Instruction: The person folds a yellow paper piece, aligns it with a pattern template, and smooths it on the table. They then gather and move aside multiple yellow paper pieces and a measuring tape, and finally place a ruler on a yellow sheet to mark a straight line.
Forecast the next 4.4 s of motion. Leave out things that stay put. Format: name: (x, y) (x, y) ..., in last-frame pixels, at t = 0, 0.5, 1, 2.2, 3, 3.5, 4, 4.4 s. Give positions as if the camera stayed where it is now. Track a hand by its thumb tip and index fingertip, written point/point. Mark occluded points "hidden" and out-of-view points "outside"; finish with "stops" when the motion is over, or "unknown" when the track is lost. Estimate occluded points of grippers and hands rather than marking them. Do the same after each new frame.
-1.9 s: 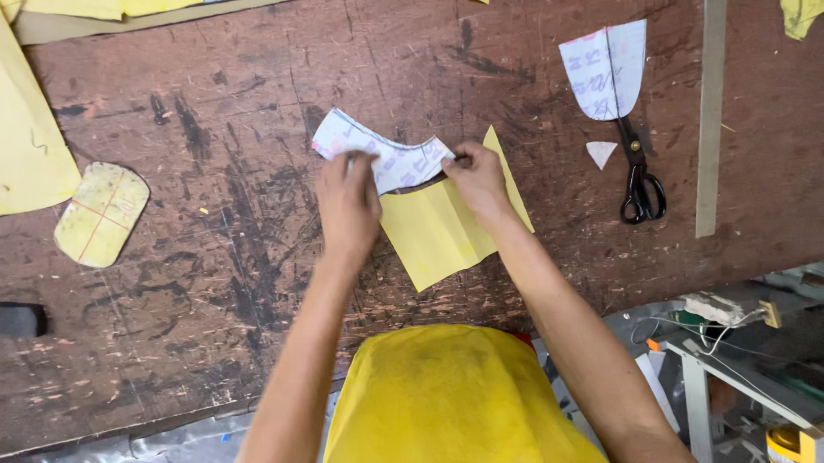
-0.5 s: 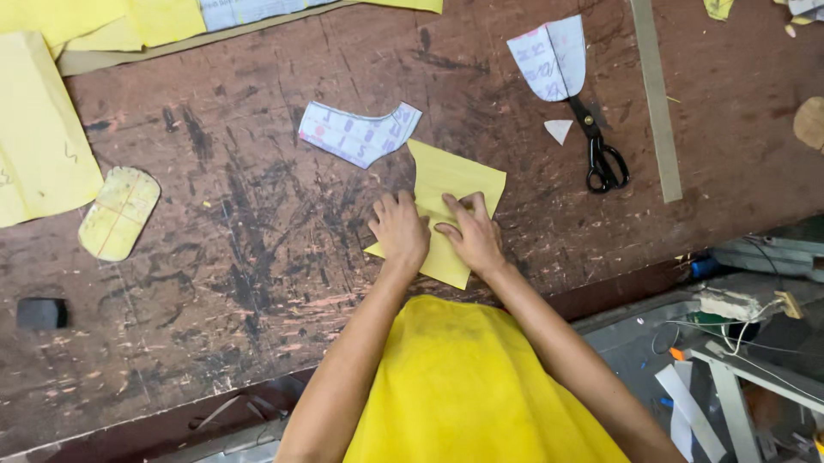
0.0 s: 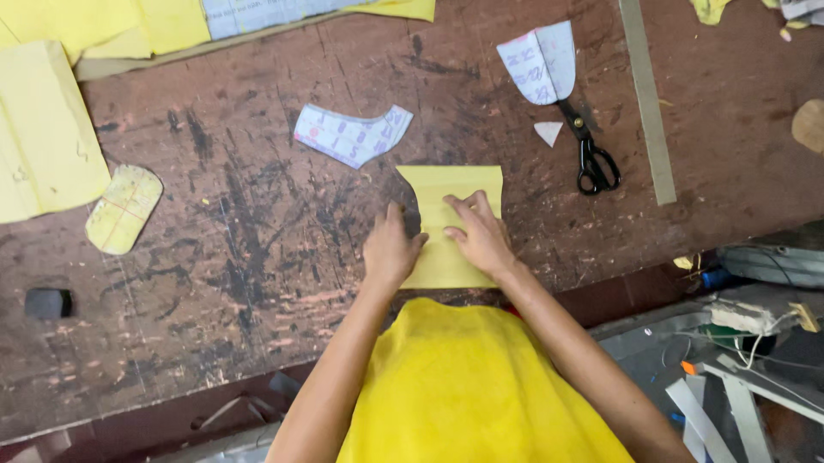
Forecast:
curved white paper template: (353, 136) (353, 136) (353, 136) (353, 136) (353, 136) (365, 129) (366, 146) (383, 165)
small yellow paper with curved cutout: (444, 224) (455, 221) (468, 232) (446, 231) (426, 248) (516, 143) (439, 165) (470, 151)
left hand: (422, 233)/(403, 206) (436, 233)/(427, 206) (457, 232)/(451, 220) (391, 240)/(397, 226) (376, 215)/(372, 189) (363, 146)/(362, 109) (361, 148)/(358, 116) (389, 166)/(389, 131)
right hand: (447, 230)/(448, 196) (454, 230)/(453, 214) (473, 234)/(468, 219) (508, 226)/(496, 195) (466, 243)/(463, 242) (539, 175)/(543, 164) (458, 198)/(453, 184) (475, 197)/(470, 177)

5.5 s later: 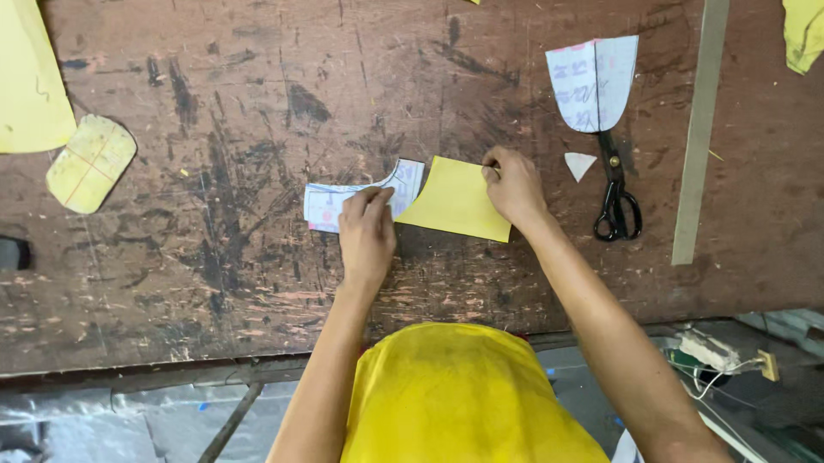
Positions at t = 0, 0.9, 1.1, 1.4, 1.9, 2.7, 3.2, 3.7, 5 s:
curved white paper template: (360, 203) (342, 204) (340, 203) (340, 204) (341, 204) (338, 201) (337, 201) (337, 201) (385, 206)
left hand: (388, 212)/(391, 189) (418, 209)/(424, 167) (417, 216)/(426, 170) (414, 220)/(424, 174) (410, 221)/(421, 165) (390, 220)/(419, 166) (393, 221)/(421, 164) (398, 224)/(420, 162) (392, 219)/(411, 157)
right hand: (486, 169)/(489, 162) (478, 168)/(477, 161) (478, 170)/(478, 163) (479, 172)/(480, 162) (432, 210)/(438, 172) (425, 217)/(437, 168) stops

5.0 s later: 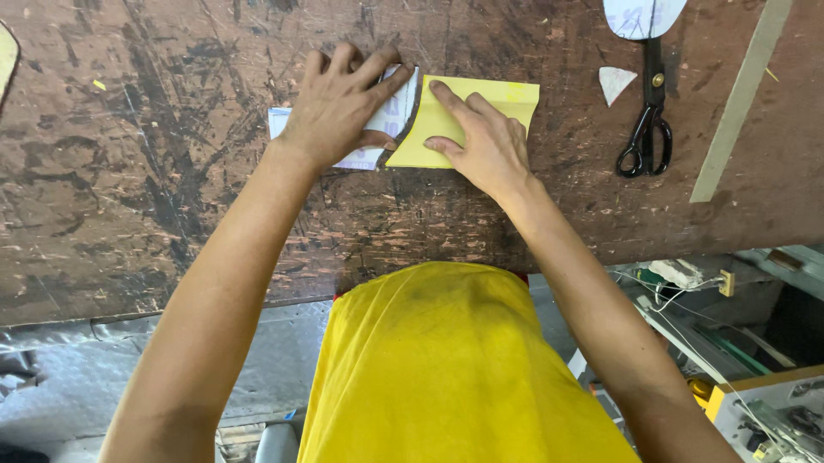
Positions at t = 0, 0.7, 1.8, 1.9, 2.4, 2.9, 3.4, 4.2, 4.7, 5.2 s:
small yellow paper with curved cutout: (466, 122) (465, 123) (468, 124) (464, 119) (482, 118) stops
left hand: (384, 150)/(408, 68) (388, 153)/(408, 69) (393, 139)/(412, 70) (387, 116)/(396, 58) (447, 225)/(462, 216) (544, 118)/(564, 106) (785, 165)/(807, 146) outside outside outside
right hand: (428, 149)/(438, 82) (421, 151)/(434, 88) (429, 158)/(441, 99) (440, 145)/(454, 90) (479, 257)/(473, 254) (690, 146)/(674, 139) outside outside outside outside

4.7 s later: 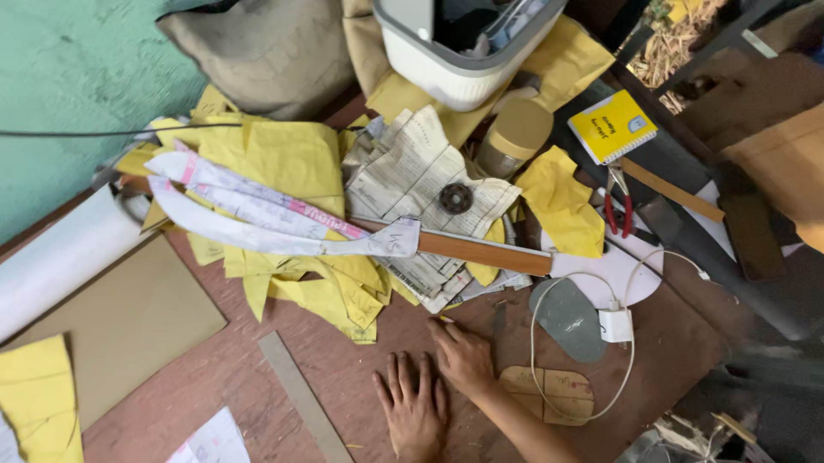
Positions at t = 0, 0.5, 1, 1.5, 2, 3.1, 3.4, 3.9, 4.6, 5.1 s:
large yellow sheet with rounded corner: (418, 103) (418, 103) (429, 99) (402, 125) outside outside outside outside outside outside
left hand: (439, 384)/(423, 355) (438, 390)/(423, 361) (438, 381)/(424, 355) (436, 384)/(423, 358) outside/(325, 462) outside outside outside outside outside
right hand: (438, 344)/(432, 321) (445, 200)/(457, 181) (469, 132)/(466, 134) (439, 157)/(447, 165) outside outside outside outside outside outside

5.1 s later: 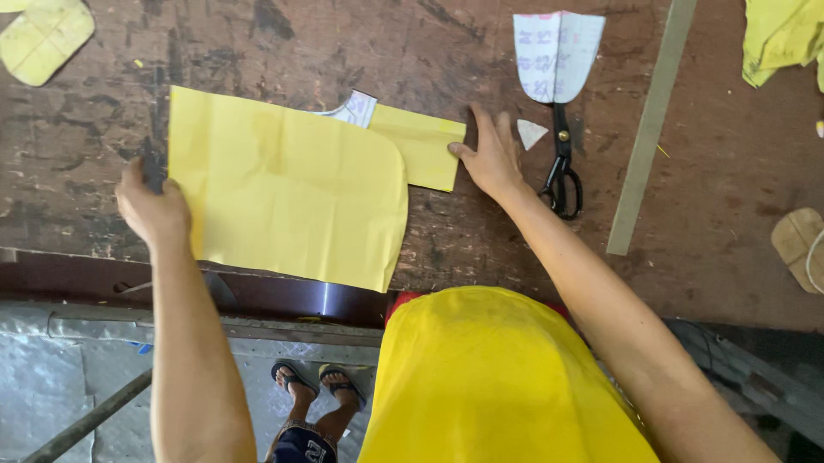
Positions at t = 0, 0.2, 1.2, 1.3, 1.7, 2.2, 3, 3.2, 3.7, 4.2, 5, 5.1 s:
small yellow paper with curved cutout: (422, 145) (419, 144) (399, 171) (360, 179) (287, 162) (302, 194) (305, 194) stops
large yellow sheet with rounded corner: (291, 186) (287, 188) (348, 145) stops
left hand: (166, 188)/(137, 161) (284, 193)/(248, 164) (394, 191)/(391, 169) (355, 202)/(357, 181) (236, 189)/(188, 143) (241, 199)/(232, 162) (239, 227)/(233, 175) (239, 227)/(231, 174) (238, 225)/(232, 173) (239, 226)/(230, 171) (232, 226)/(238, 173) (231, 226)/(238, 175)
right hand: (455, 149)/(473, 111) (457, 141)/(468, 127) (428, 259)/(427, 218) (414, 233)/(425, 193) (346, 196)/(350, 188) (346, 227)/(372, 203) (339, 232)/(351, 200) (340, 230)/(352, 200) (340, 236)/(351, 202) stops

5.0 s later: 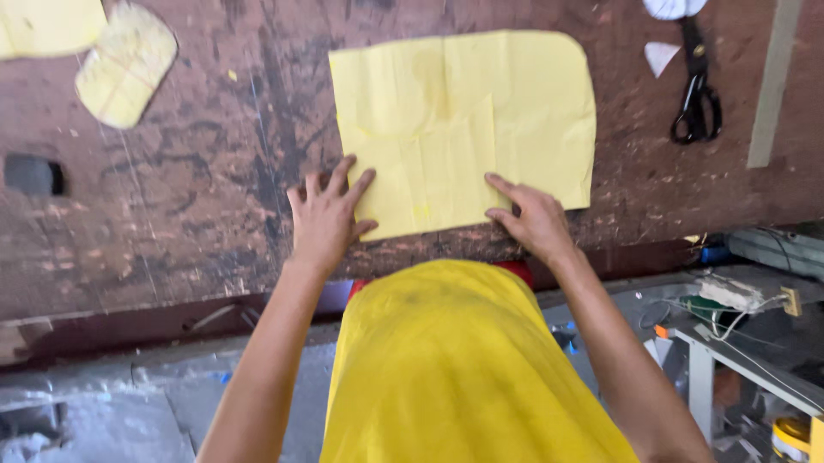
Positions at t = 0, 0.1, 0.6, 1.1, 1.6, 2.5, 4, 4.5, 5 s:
small yellow paper with curved cutout: (421, 180) (419, 181) (390, 163) stops
black scissors: (697, 84) (697, 84) (697, 84) (697, 84) (700, 76) (729, 8) stops
U-shaped white paper pattern: (673, 8) (673, 8) (673, 8) (673, 8) outside outside stops
left hand: (371, 227)/(370, 170) (371, 227)/(371, 172) (383, 184)/(374, 138) (592, 127)/(620, 95) (695, 10)/outside (553, 90)/(538, 58) outside outside outside
right hand: (488, 214)/(489, 172) (487, 213)/(489, 170) (555, 191)/(552, 167) (657, 172)/(644, 150) (704, 93)/(744, 46) (704, 14)/(704, 4) outside outside outside

